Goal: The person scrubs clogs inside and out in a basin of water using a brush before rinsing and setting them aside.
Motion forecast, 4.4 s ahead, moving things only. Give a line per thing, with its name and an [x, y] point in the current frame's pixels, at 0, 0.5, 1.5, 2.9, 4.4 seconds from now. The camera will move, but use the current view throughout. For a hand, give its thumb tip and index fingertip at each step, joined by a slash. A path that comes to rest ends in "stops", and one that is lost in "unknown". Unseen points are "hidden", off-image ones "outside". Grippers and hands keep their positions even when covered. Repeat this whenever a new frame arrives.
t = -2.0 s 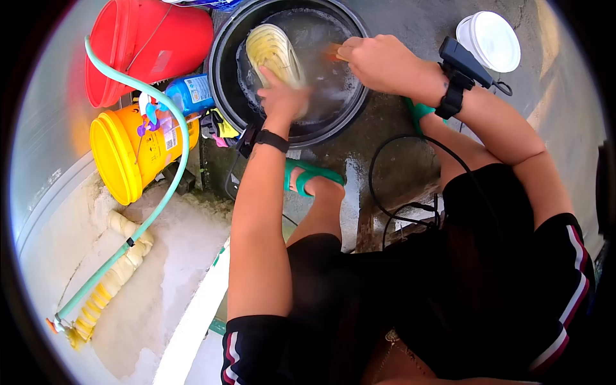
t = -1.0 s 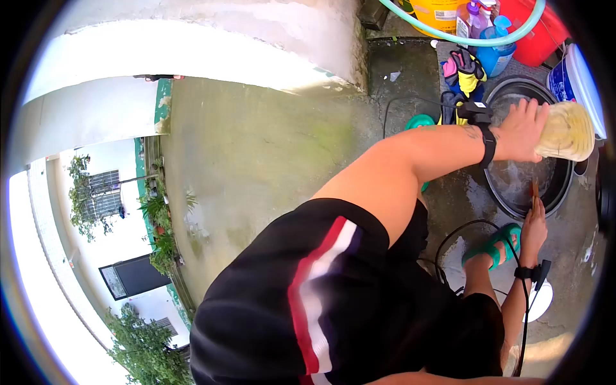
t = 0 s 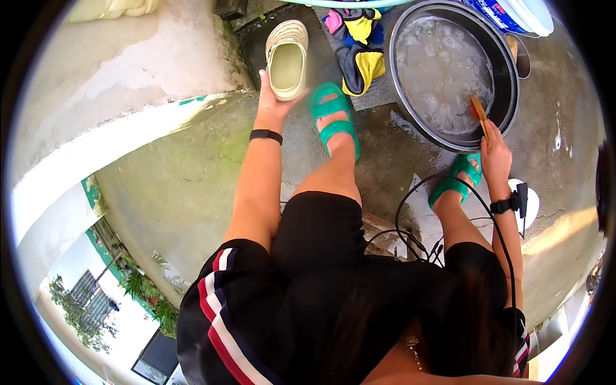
cream perforated clog: hidden hidden [286, 227] [455, 63] [444, 77]
wooden scrub brush: [479, 114] [480, 116] [475, 123] [496, 111] [485, 89]
left hand: [267, 70]/[288, 67] [290, 89]/[277, 91] [279, 225]/[270, 230] [458, 62]/[442, 57] [453, 64]/[457, 65]
right hand: [487, 137]/[488, 121] [487, 137]/[488, 121] [483, 134]/[482, 121] [506, 132]/[505, 124] [482, 121]/[489, 100]

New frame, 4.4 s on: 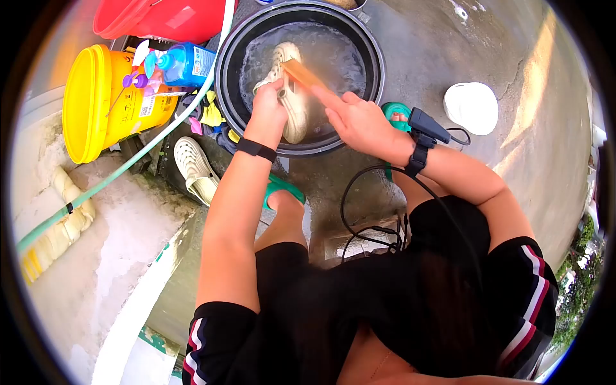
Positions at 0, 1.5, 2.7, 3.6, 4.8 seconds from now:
cream perforated clog: [289, 91] [287, 79] [292, 85] [299, 90] [282, 81]
wooden scrub brush: [307, 79] [310, 59] [310, 64] [310, 60] [301, 77]
left hand: [283, 76]/[291, 69] [279, 60]/[292, 58] [294, 79]/[297, 72] [301, 77]/[300, 70] [271, 73]/[281, 69]
right hand: [330, 107]/[319, 82] [323, 87]/[314, 63] [323, 97]/[315, 73] [319, 84]/[309, 69] [325, 112]/[312, 89]

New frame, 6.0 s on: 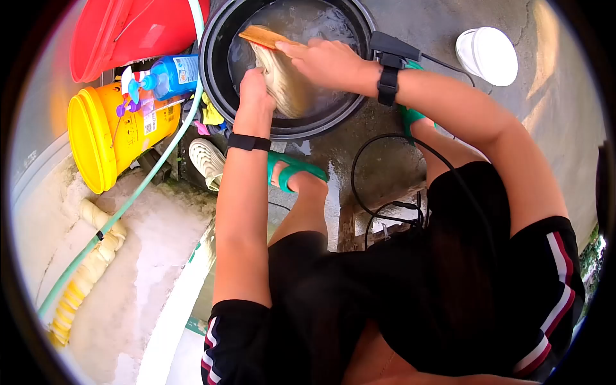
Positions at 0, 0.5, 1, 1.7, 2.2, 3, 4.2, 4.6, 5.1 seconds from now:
cream perforated clog: [280, 79] [278, 71] [272, 63] [278, 51] [279, 60] [286, 53] [281, 64] [282, 67] [285, 56]
wooden scrub brush: [270, 40] [274, 52] [308, 36] [291, 53] [285, 33] [277, 38] [287, 50] [302, 49] [288, 48]
left hand: [263, 65]/[275, 59] [263, 68]/[278, 60] [254, 60]/[267, 54] [279, 53]/[277, 45] [277, 61]/[273, 52] [262, 53]/[274, 48] [252, 55]/[260, 48] [256, 56]/[261, 50] [257, 52]/[276, 50]
right hand: [300, 62]/[285, 47] [300, 76]/[288, 60] [320, 50]/[312, 40] [318, 86]/[303, 62] [304, 61]/[292, 44] [305, 66]/[291, 48] [316, 85]/[301, 62] [329, 83]/[314, 56] [320, 77]/[304, 55]

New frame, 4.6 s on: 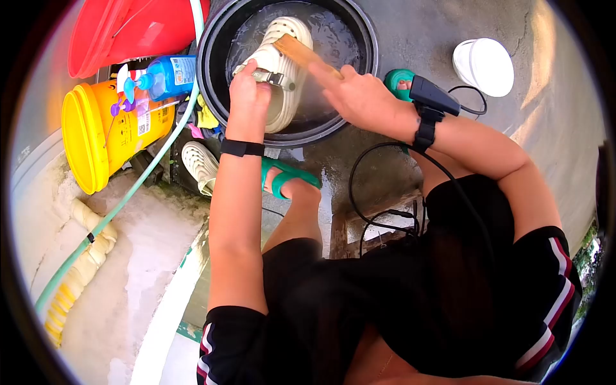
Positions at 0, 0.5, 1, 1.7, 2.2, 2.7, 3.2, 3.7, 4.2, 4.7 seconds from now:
cream perforated clog: [280, 72] [284, 61] [283, 58] [291, 62] [280, 53] [283, 50] [295, 57] [272, 51] [277, 44] [282, 58]
wooden scrub brush: [302, 55] [289, 53] [290, 27] [290, 47] [296, 23] [278, 72] [267, 57] [324, 58] [290, 59] [261, 52]
left hand: [254, 60]/[260, 54] [256, 56]/[275, 54] [283, 56]/[284, 46] [258, 62]/[278, 54] [244, 59]/[265, 49] [218, 53]/[265, 43] [223, 50]/[270, 45] [220, 55]/[251, 54] [270, 50]/[271, 41] [278, 53]/[280, 44]
right hand: [328, 90]/[314, 62] [319, 84]/[304, 61] [313, 55]/[300, 34] [315, 68]/[301, 51] [321, 50]/[307, 30] [315, 102]/[294, 76] [303, 81]/[282, 58] [347, 79]/[334, 64] [331, 87]/[311, 62] [301, 82]/[281, 57]

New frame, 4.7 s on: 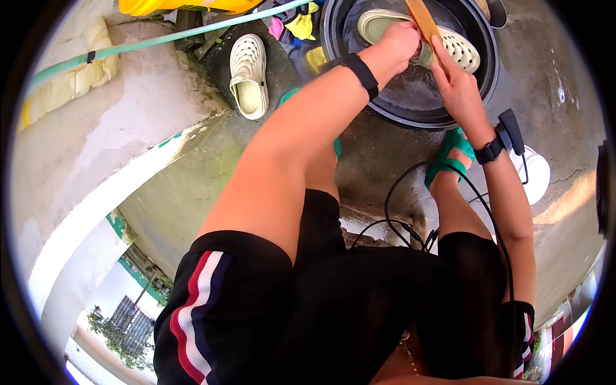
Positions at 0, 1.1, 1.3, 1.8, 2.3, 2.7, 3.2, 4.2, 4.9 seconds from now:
cream perforated clog: [420, 40] [421, 39] [428, 49] [414, 40] [411, 62] [406, 62] [397, 63] [410, 51] [419, 59]
wooden scrub brush: [426, 24] [454, 29] [434, 40] [431, 43] [449, 59] [428, 35] [421, 50] [422, 29] [437, 8]
left hand: [421, 34]/[428, 30] [424, 31]/[427, 30] [415, 28]/[424, 31] [410, 39]/[412, 35] [410, 45]/[410, 35] [402, 43]/[403, 33] [393, 47]/[396, 37] [417, 41]/[419, 34] [421, 48]/[420, 38]
right hand: [435, 72]/[436, 43] [448, 62]/[455, 39] [436, 80]/[440, 53] [432, 81]/[438, 57] [463, 96]/[457, 72] [439, 70]/[432, 47] [434, 84]/[430, 58] [426, 75]/[429, 46] [438, 50]/[442, 23]

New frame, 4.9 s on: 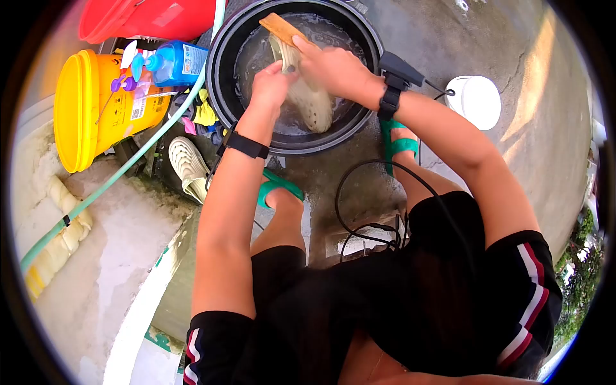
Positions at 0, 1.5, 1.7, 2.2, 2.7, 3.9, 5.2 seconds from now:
cream perforated clog: [302, 85] [296, 69] [288, 73] [272, 66] [279, 81] [276, 81] [271, 93]
wooden scrub brush: [285, 32] [304, 20] [302, 42] [324, 51] [283, 52] [335, 72] [315, 92]
left hand: [297, 75]/[293, 64] [307, 67]/[297, 53] [301, 64]/[289, 54] [264, 46]/[250, 41] [250, 49]/[267, 44] [317, 78]/[298, 64] [314, 110]/[295, 92]
right hand: [308, 67]/[297, 41] [321, 57]/[313, 28] [325, 86]/[316, 51] [338, 75]/[333, 57] [297, 82]/[292, 50] [358, 120]/[349, 85] [343, 126]/[328, 100]

